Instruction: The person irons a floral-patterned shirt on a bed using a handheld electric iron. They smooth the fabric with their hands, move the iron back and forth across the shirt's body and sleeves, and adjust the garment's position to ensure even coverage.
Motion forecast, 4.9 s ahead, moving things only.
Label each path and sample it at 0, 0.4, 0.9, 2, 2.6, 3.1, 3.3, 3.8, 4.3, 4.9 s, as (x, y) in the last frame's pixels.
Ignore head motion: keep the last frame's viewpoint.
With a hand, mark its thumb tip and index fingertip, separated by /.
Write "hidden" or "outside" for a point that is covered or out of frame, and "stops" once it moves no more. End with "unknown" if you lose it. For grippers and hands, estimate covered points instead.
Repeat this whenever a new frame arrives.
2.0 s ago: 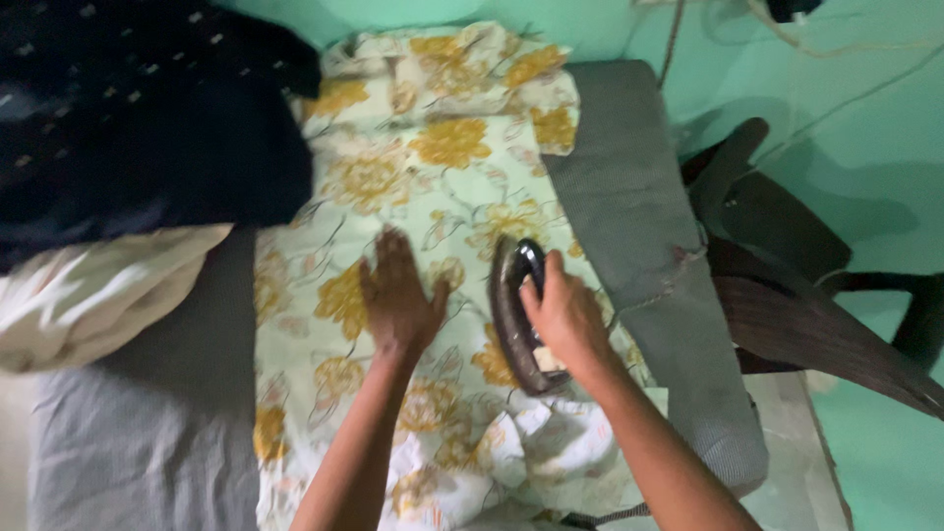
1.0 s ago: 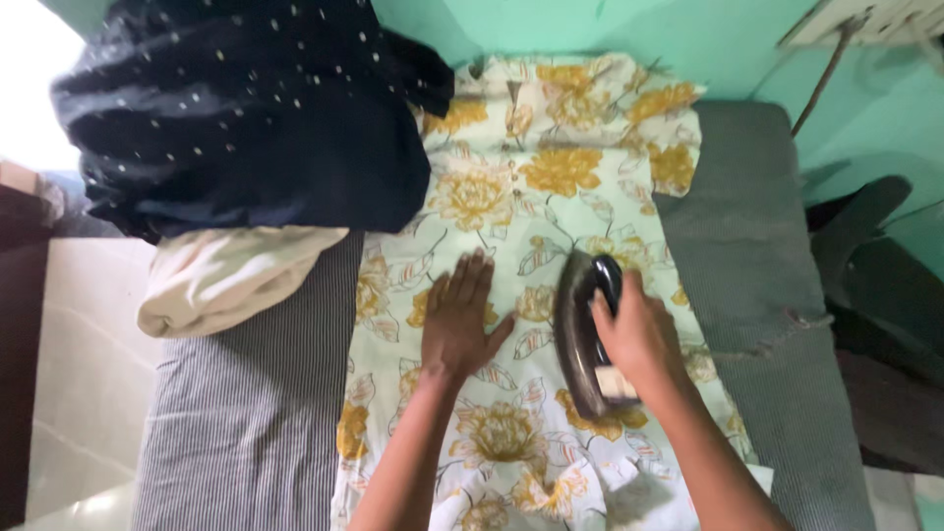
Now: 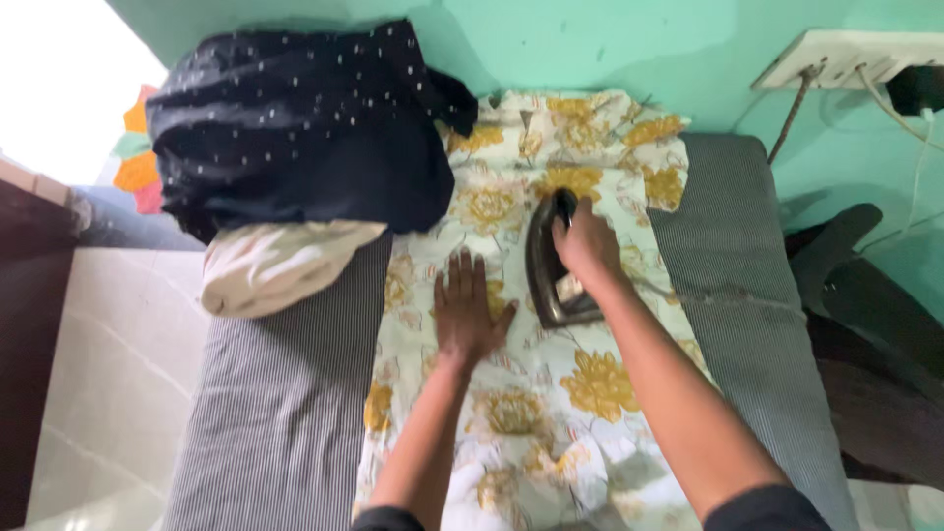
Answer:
black-handled electric iron: (559, 260) (558, 389) (523, 275) (505, 366) (482, 265) (454, 312) (455, 269) (431, 388) (434, 310) (588, 308)
left hand: (514, 304)/(475, 258) (496, 323)/(475, 272) (465, 299)/(457, 262) (417, 297)/(412, 265) (414, 292)/(409, 261) (398, 297)/(389, 272) (400, 291)/(396, 271) (365, 259)/(379, 253) (374, 259)/(376, 246) (489, 311)/(449, 268)
right hand: (557, 225)/(583, 214) (560, 354)/(586, 336) (512, 235)/(535, 220) (505, 328)/(529, 313) (475, 229)/(497, 210) (455, 284)/(474, 265) (447, 223)/(469, 199) (427, 373)/(427, 354) (431, 278)/(449, 252) (596, 270)/(624, 256)

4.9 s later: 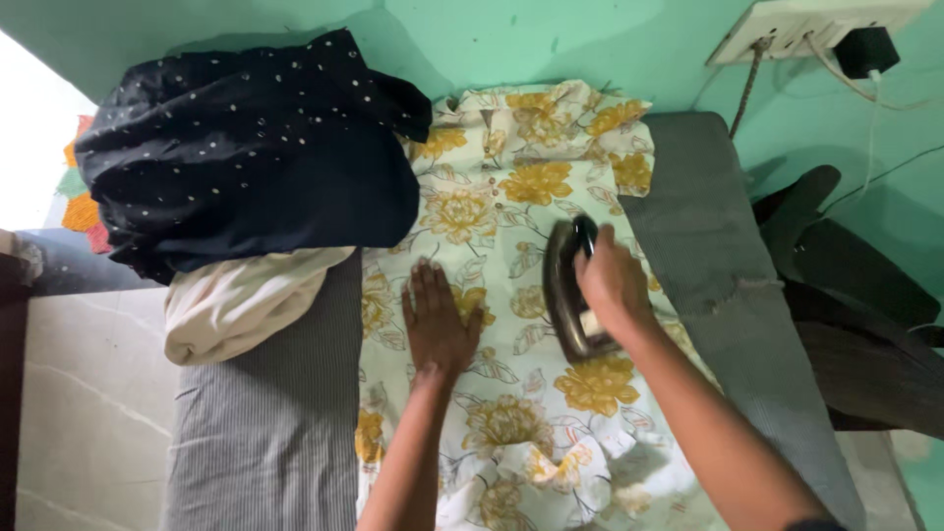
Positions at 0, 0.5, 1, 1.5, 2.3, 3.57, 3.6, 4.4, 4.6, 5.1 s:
black-handled electric iron: (577, 289) (636, 348) (616, 298) (535, 270) (639, 347) (711, 216) stops
white shirt with yellow flowers: (516, 302) (516, 302) (516, 302) (516, 302) (516, 302) (529, 288) (530, 277) (512, 267) (509, 256) (519, 268)
left hand: (478, 305)/(432, 267) (472, 315)/(425, 274) (473, 298)/(428, 259) (453, 295)/(416, 264) (522, 308)/(479, 267) (381, 272)/(360, 262) (375, 259)/(356, 249) (478, 240)/(439, 194) (479, 232)/(436, 191) (518, 326)/(505, 281)
right hand: (580, 250)/(605, 232) (646, 316)/(673, 311) (614, 263)/(635, 253) (522, 250)/(528, 221) (635, 318)/(650, 294) (611, 223)/(614, 219) (616, 210)/(615, 207) (548, 193)/(587, 138) (544, 190)/(572, 130) (616, 376)/(644, 331)

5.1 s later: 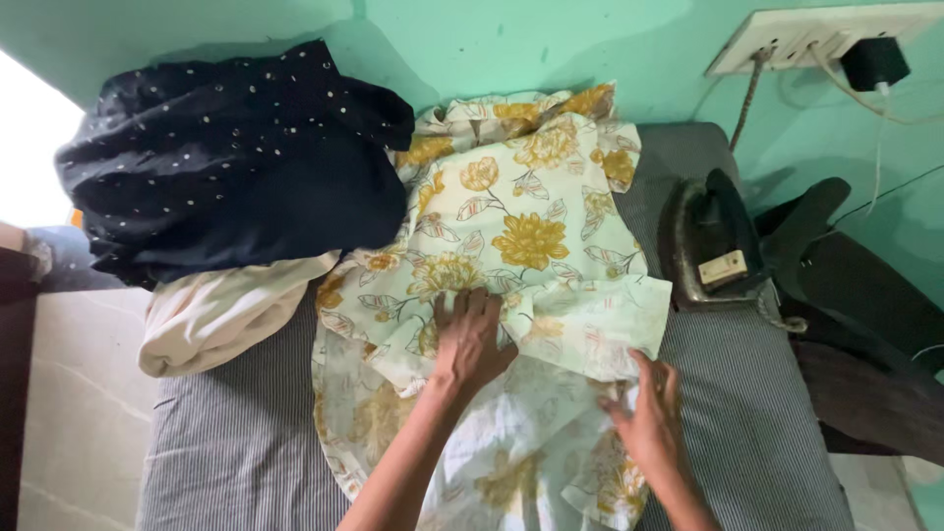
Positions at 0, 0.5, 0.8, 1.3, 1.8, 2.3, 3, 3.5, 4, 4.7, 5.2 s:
white shirt with yellow flowers: (501, 295) (512, 311) (495, 315) (493, 330) (503, 325) (510, 328) (506, 321) (511, 327) (515, 332) (519, 305) (517, 292)
left hand: (508, 346)/(495, 301) (526, 457)/(522, 405) (527, 440)/(520, 433) (413, 318)/(427, 295) (345, 366)/(317, 351) (340, 465)/(318, 460) (368, 359)/(359, 372) (346, 420)/(330, 412) (366, 289)/(342, 279) (402, 251)/(395, 241) (399, 266)/(353, 239)
right hand: (607, 400)/(637, 355) (606, 351)/(615, 295) (559, 334)/(549, 282) (570, 323)/(579, 293) (656, 368)/(682, 350) (705, 424)/(718, 391) (637, 337)/(661, 314) (679, 360)/(706, 340) (589, 302)/(606, 271) (617, 221)/(635, 200) (616, 188)/(627, 191)

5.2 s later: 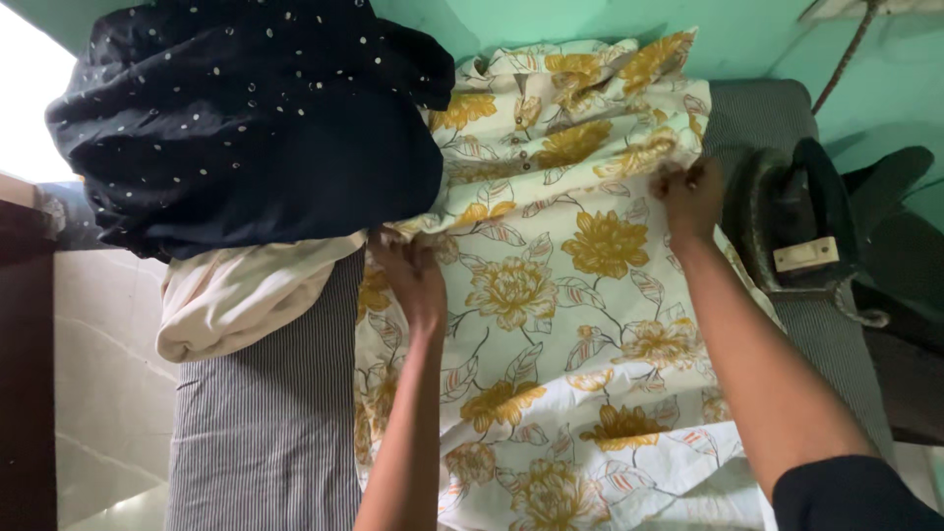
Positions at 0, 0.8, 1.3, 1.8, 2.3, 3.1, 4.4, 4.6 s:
white shirt with yellow flowers: (553, 280) (546, 304) (552, 325) (550, 324) (558, 343) (566, 334) (548, 340) (544, 340)
left hand: (425, 249)/(375, 218) (542, 356)/(522, 312) (548, 511)/(559, 485) outside outside/(469, 496) outside/(373, 529) (380, 448)/(350, 422) (697, 407)/(656, 352)
right hand: (669, 163)/(681, 167) (612, 326)/(625, 290) outside/(610, 460) (695, 530)/(663, 497) outside/(637, 498) (448, 517)/(423, 482) (766, 442)/(775, 438) (686, 471)/(690, 466)

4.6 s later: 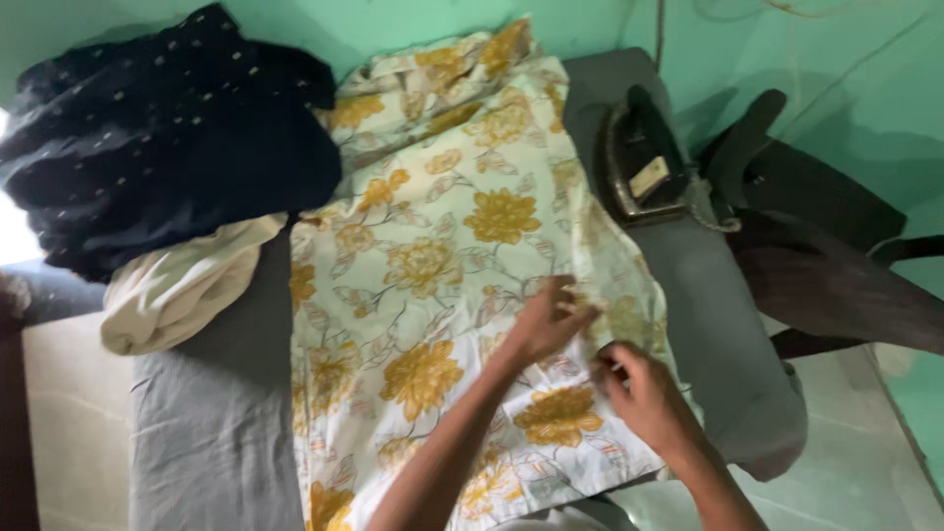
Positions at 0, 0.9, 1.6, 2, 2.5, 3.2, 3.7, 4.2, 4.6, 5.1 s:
black-handled electric iron: (642, 156) (642, 156) (632, 153) (689, 154) (571, 297) (605, 302) (609, 298) (608, 297) (612, 277) (615, 280)
white shirt with yellow flowers: (465, 283) (465, 280) (467, 269) (467, 269) (455, 253) (456, 251) (459, 245) stops
left hand: (601, 310)/(567, 279) (566, 276)/(548, 239) (472, 283)/(439, 246) (511, 233)/(514, 224) (591, 207)/(605, 202) (602, 219)/(609, 217) (603, 219)/(604, 217) (611, 209)/(608, 208) stops
right hand: (606, 369)/(610, 365) (667, 294)/(669, 290) (627, 139)/(658, 126) (688, 143)/(712, 126) (563, 292)/(592, 286) (603, 304)/(642, 282) (606, 301)/(642, 283) (605, 296)/(639, 284) (610, 278)/(640, 274) (613, 281)/(644, 280)

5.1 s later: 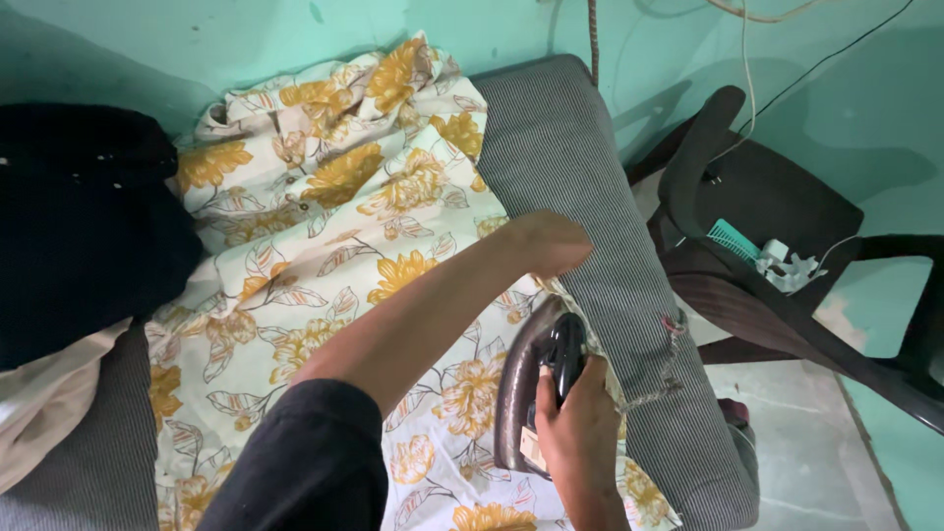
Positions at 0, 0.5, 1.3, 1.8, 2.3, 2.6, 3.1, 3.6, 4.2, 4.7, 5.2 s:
black-handled electric iron: (540, 386) (533, 374) (527, 338) (563, 332) (547, 358) (508, 284) (519, 329) (525, 385) (453, 246) (460, 385) (432, 361)
white shirt with yellow flowers: (372, 307) (371, 305) (379, 300) (379, 304) (391, 342) stops
left hand: (557, 264)/(555, 264) (539, 244)/(545, 243) (520, 215)/(526, 215) (506, 206)/(519, 198) (407, 339)/(375, 297) (354, 340)/(299, 308) (356, 342)/(299, 312) (357, 343)/(301, 310) (346, 340)/(288, 302) (313, 365)/(253, 334) (311, 356)/(249, 323)
right hand: (544, 373)/(580, 370) (537, 360)/(571, 354) (537, 316)/(567, 316) (567, 307)/(600, 297) (548, 335)/(583, 303) (502, 255)/(530, 234) (520, 301)/(558, 265) (524, 364)/(557, 337) (440, 218)/(467, 194) (456, 366)/(475, 324) (426, 343)/(450, 296)

